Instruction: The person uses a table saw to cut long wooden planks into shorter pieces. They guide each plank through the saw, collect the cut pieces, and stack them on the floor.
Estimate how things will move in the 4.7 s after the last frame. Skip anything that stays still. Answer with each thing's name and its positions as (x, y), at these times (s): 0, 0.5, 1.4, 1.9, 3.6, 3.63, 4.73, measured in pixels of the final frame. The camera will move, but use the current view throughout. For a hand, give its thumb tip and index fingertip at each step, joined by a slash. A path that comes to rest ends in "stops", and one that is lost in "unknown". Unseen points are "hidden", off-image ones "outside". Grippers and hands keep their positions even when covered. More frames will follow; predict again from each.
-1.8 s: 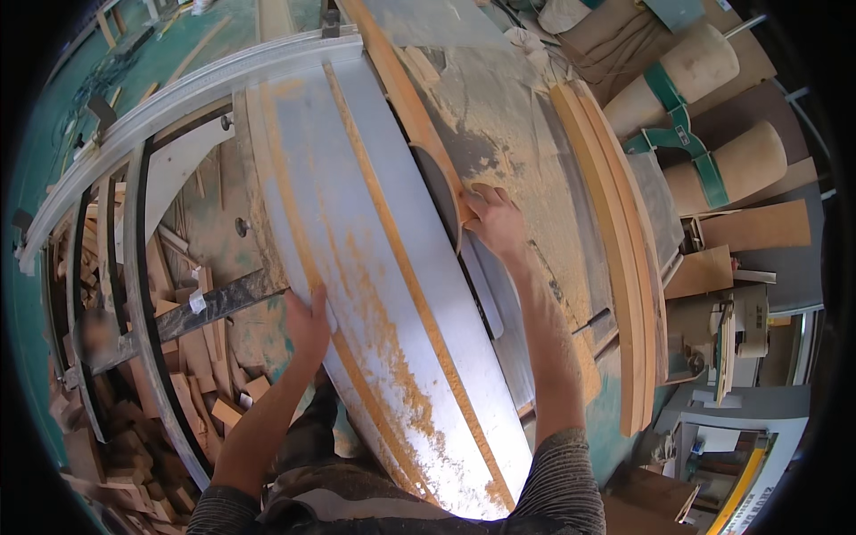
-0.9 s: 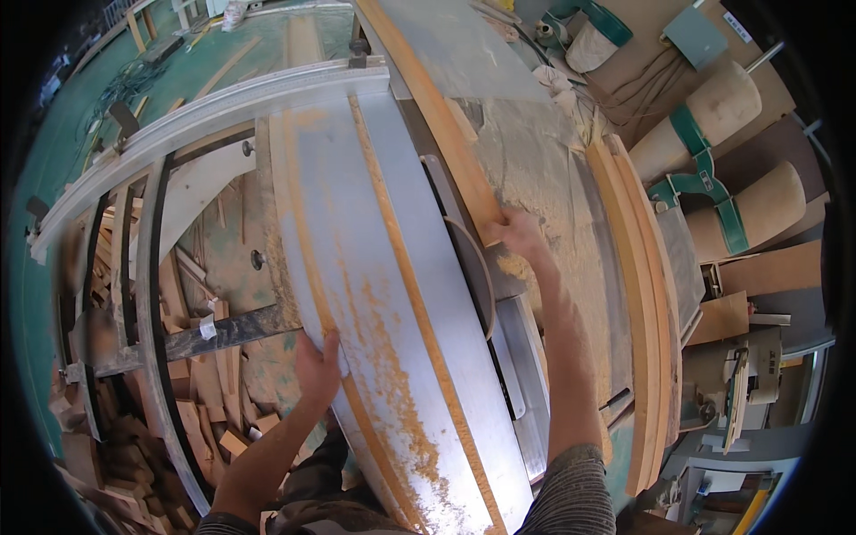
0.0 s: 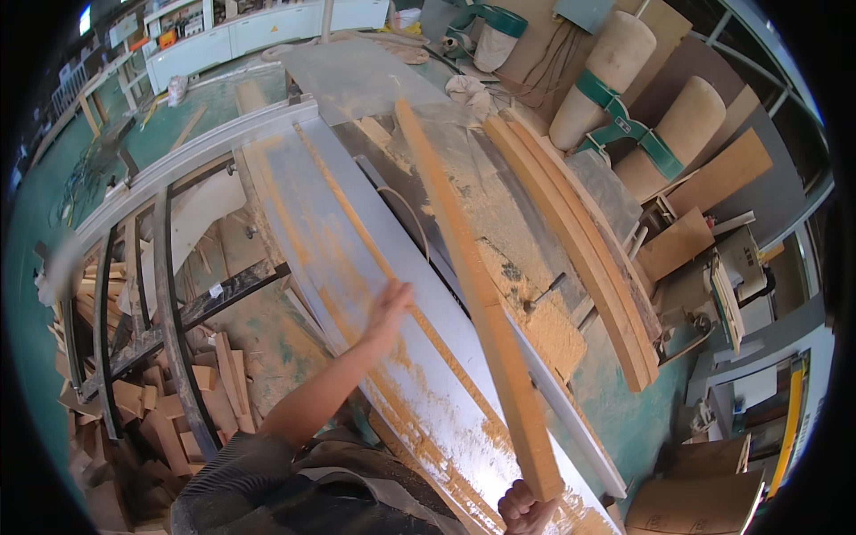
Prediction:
narrow wooden strip: (479, 288) (425, 313) (118, 411) hidden hidden hidden hidden
long wide wooden plank: (578, 241) (578, 241) (578, 241) (578, 241) (576, 266) (577, 265) (646, 404)
saw's metal sliding table: (374, 301) (374, 301) (374, 301) (374, 301) (397, 397) (396, 397) (421, 369)
left hand: (408, 285)/(404, 283) (425, 281)/(429, 288) (123, 417)/(128, 415) unknown
right hand: (547, 471)/(527, 485) (540, 485)/(519, 503) (329, 481)/(325, 451) (124, 480)/(107, 454) (635, 370)/(624, 375) (636, 371)/(626, 375) (656, 526)/(684, 512)

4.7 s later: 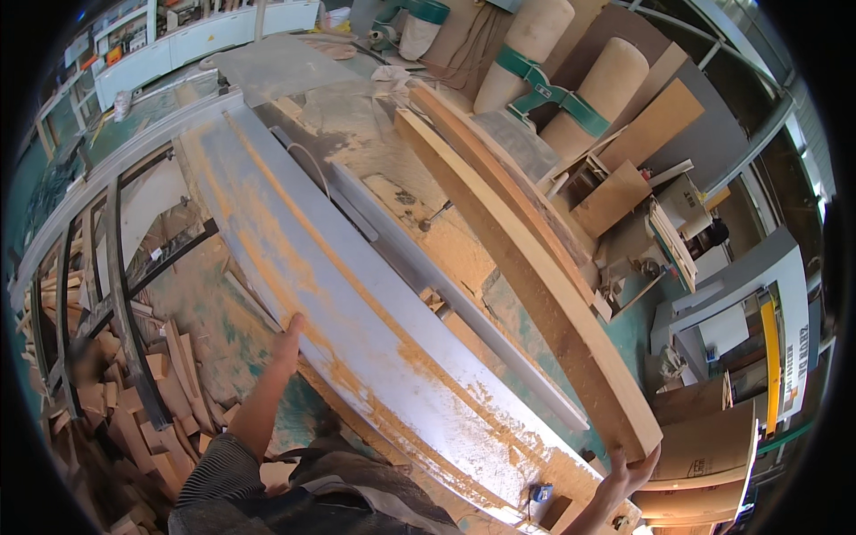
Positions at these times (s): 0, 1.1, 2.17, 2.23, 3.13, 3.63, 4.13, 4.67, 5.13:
long wide wooden plank: (535, 274) (584, 429) (559, 430) (556, 423) (519, 373) (508, 360) (506, 357) (489, 349) (481, 339)
saw's metal sliding table: (341, 314) (374, 372) (374, 372) (374, 372) (374, 372) (359, 348) (346, 344) (348, 337) (350, 331)
left hand: (297, 315)/(300, 331) (456, 305)/(482, 305) (463, 376)/(446, 360) (461, 372)/(444, 357) (462, 352)/(452, 343) (433, 325)/(425, 318) (422, 315)/(415, 311) (417, 309)/(409, 302) (414, 301)/(408, 300)
right hand: (618, 447)/(653, 431) (595, 531)/(607, 524) (592, 488)/(587, 493) (590, 487)/(585, 493) (584, 475)/(577, 489) (572, 468)/(570, 476) (569, 466)/(568, 472) (566, 462)/(565, 467) (562, 461)/(561, 464)

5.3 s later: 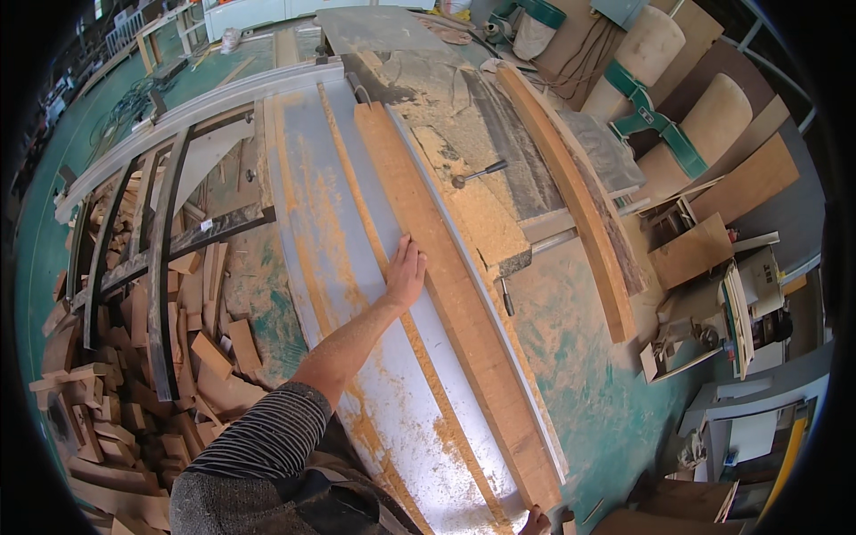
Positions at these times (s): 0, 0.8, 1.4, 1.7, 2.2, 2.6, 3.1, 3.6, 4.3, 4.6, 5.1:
long wide wooden plank: (447, 281) (444, 262) (439, 249) (437, 244) (437, 239) (435, 229) (431, 220) (428, 210) (423, 197) (417, 190) (411, 179)
saw's metal sliding table: (361, 281) (360, 267) (359, 259) (358, 256) (359, 251) (359, 245) (357, 237) (358, 230) (355, 218) (352, 212) (348, 202)
left hand: (423, 254)/(418, 249) (417, 237)/(413, 231) (413, 226)/(409, 220) (412, 222)/(407, 216) (410, 214)/(405, 209) (407, 206)/(402, 202) (402, 196)/(399, 191) (400, 187)/(395, 182) (394, 173)/(390, 166) (391, 166)/(387, 162) (385, 154)/(382, 152)
right hand: (536, 509)/(533, 511) (535, 498)/(530, 507) (534, 492)/(531, 497) (534, 489)/(532, 495) (532, 485)/(530, 492) (532, 477)/(529, 486) (530, 469)/(527, 480) (530, 462)/(525, 475) (527, 450)/(522, 465) (525, 442)/(520, 458) (520, 430)/(515, 448)

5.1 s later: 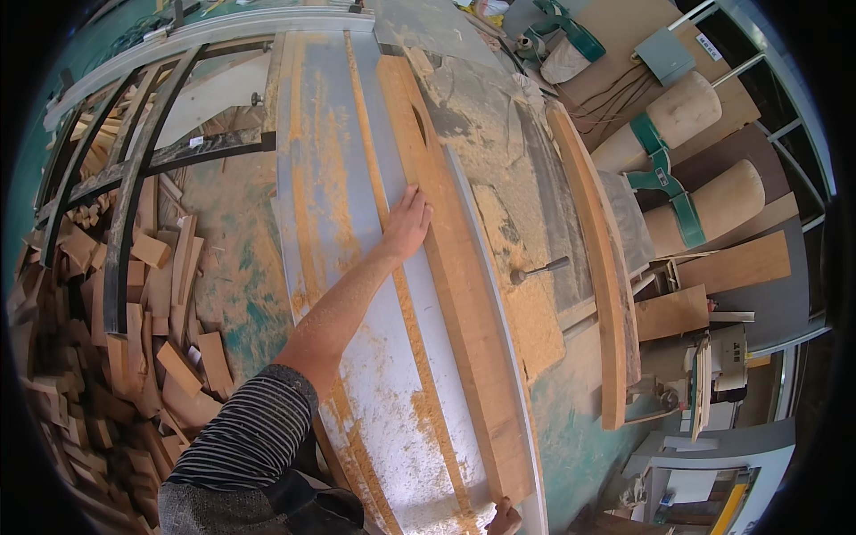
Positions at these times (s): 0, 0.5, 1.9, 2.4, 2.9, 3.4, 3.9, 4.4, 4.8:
long wide wooden plank: (451, 241) (447, 225) (451, 226) (452, 244) (449, 237) (444, 219) (442, 208) (439, 196) (432, 185)
saw's metal sliding table: (358, 234) (354, 218) (361, 219) (362, 251) (361, 248) (356, 230) (355, 218) (352, 206) (349, 195)
left hand: (429, 206)/(423, 199) (424, 189)/(419, 182) (433, 221)/(428, 206) (454, 301)/(447, 294) (451, 292)/(444, 281) (447, 274)/(441, 263) (441, 253)/(436, 244) (436, 234)/(430, 226) (432, 219)/(426, 209)
right hand: (506, 498)/(497, 509) (506, 489)/(497, 499) (500, 467)/(493, 480) (496, 462)/(488, 464) (496, 459)/(486, 462) (494, 445)/(485, 448) (491, 432)/(482, 435) (486, 417)/(479, 422) (484, 404)/(476, 411)

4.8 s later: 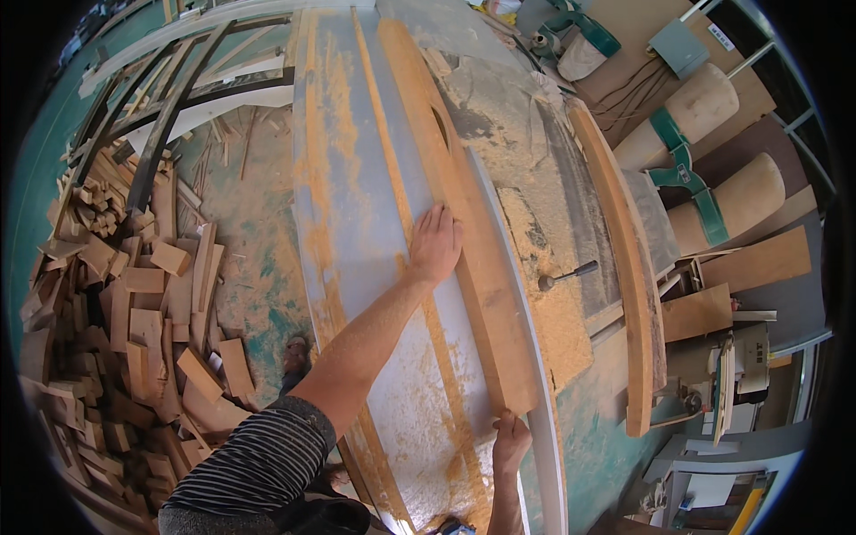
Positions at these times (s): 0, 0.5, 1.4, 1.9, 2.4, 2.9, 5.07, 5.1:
long wide wooden plank: (456, 189) (447, 168) (434, 138) (426, 120) (425, 101) (426, 92) stops
saw's metal sliding table: (370, 201) (367, 191) (361, 171) (356, 159) (357, 144) (360, 138) (358, 158) (358, 158)
left hand: (457, 224)/(450, 214) (451, 203)/(444, 195) (438, 167)/(432, 162) (431, 147)/(426, 146) (426, 127)/(421, 126) (419, 120)/(415, 120) (456, 257)/(445, 205) (456, 255)/(444, 204)
right hand: (509, 414)/(500, 421) (506, 395)/(497, 405) (498, 355)/(488, 368) (491, 328)/(481, 342) (483, 299)/(475, 313) (474, 278)/(469, 290) (496, 242)/(493, 232) (496, 241)/(493, 230)

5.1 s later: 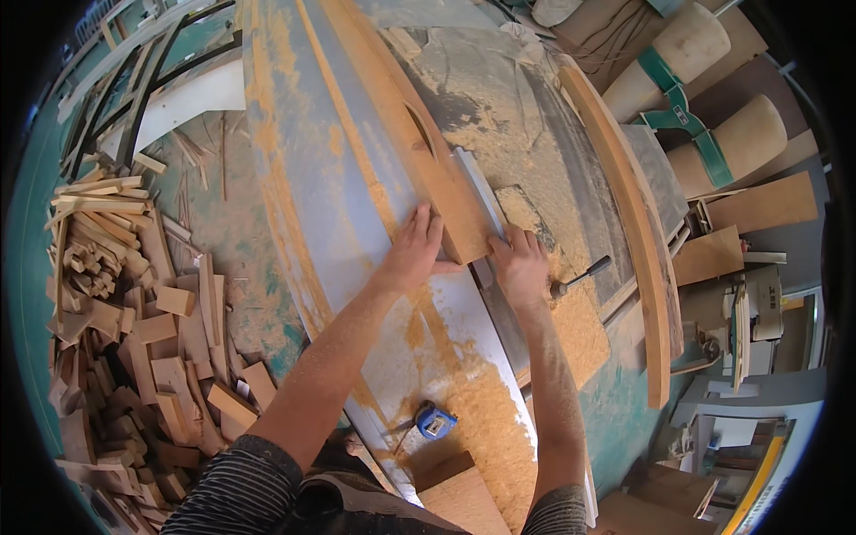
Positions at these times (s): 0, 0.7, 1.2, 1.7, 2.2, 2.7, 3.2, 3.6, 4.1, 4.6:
long wide wooden plank: (399, 107) (387, 91) (381, 78) (369, 64) (318, 25) stops
narrow pale wooden strip: hidden hidden hidden hidden (389, 33) (399, 14) (450, 119) (350, 205) (179, 270) (142, 317)
saw's metal sliding table: (334, 174) (328, 153) (324, 138) (311, 113) (300, 82) (294, 66) (295, 96) stops
left hand: (458, 270)/(437, 215) (442, 236)/(419, 184) (432, 215)/(410, 163) (417, 183)/(395, 144) (343, 148)/(328, 135) (333, 136)/(327, 125) (365, 117)/(369, 120) (358, 136)/(371, 146) (183, 279)/(199, 277) (163, 318)/(172, 324)
right hand: (498, 250)/(495, 239) (482, 217)/(477, 204) (471, 195)/(467, 185) (453, 164)/(448, 154) (454, 102)/(453, 96) (500, 103)/(510, 100) (585, 485)/(578, 447) (432, 514)/(440, 491) (426, 474)/(427, 461) (312, 396)/(311, 402)

